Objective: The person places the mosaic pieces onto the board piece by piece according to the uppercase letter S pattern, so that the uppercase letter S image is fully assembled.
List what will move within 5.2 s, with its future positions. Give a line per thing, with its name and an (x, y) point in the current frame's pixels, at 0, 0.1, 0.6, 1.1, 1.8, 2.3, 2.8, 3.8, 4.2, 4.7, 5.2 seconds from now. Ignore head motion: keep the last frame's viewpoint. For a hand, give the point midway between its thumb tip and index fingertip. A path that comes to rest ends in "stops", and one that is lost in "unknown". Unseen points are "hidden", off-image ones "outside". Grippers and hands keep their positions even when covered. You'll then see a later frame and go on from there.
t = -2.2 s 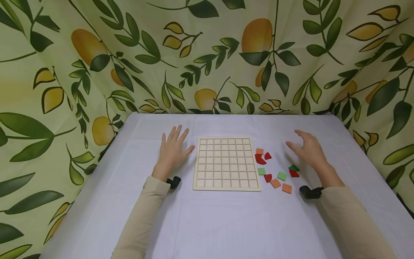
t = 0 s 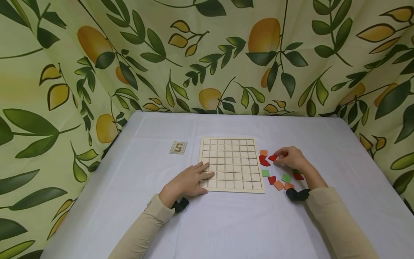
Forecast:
red quarter-circle mosaic piece: (272, 158) (272, 158) (272, 156) (267, 153) (259, 151) (253, 148) (247, 147) (239, 146) stops
right hand: (277, 159) (278, 160) (277, 160) (272, 157) (263, 155) (258, 152) (251, 151) (242, 150) stops

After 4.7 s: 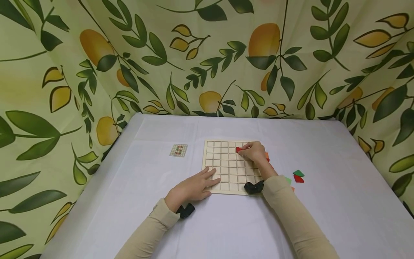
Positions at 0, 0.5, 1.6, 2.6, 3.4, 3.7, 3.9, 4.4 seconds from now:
orange square mosaic piece: (267, 155) hidden hidden (265, 154) (265, 152) (263, 152) (262, 152) (257, 152)
right hand: (243, 152) (243, 152) (260, 152) (269, 154) (270, 154) (268, 153) (267, 153) (262, 153)

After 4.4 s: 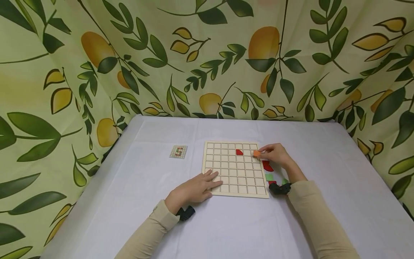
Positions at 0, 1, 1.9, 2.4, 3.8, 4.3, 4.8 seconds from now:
orange square mosaic piece: (257, 154) (243, 152) (235, 151) stops
right hand: (261, 155) (248, 153) (239, 152) (236, 152) (239, 152) (247, 151) (255, 154)

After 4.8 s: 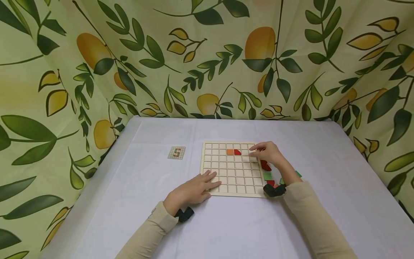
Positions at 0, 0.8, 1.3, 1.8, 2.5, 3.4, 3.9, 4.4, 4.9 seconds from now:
right hand: (253, 153) (267, 160) (273, 165) (270, 163) (270, 162) (272, 160) stops

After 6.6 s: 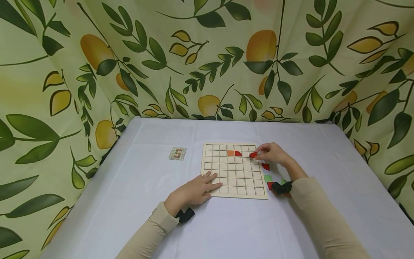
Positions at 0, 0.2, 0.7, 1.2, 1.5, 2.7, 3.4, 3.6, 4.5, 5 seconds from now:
red quarter-circle mosaic piece: (253, 155) (251, 155) (245, 154) (238, 154) (236, 153) (225, 152) stops
right hand: (258, 157) (256, 157) (249, 156) (243, 155) (240, 155) (228, 153) (227, 153) (227, 153) (228, 153) (234, 156)

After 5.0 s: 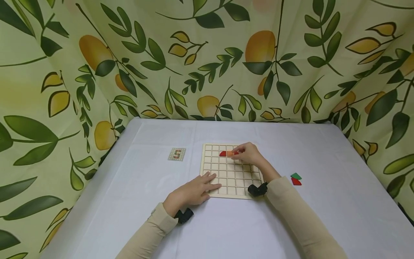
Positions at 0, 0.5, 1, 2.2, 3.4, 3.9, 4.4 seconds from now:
light green square mosaic piece: (267, 178) (267, 178) (267, 178) (267, 178) (268, 176) (264, 172) (254, 168)
right hand: (234, 156) (244, 159) (252, 163) (269, 179) (272, 179) (268, 175) (259, 171)

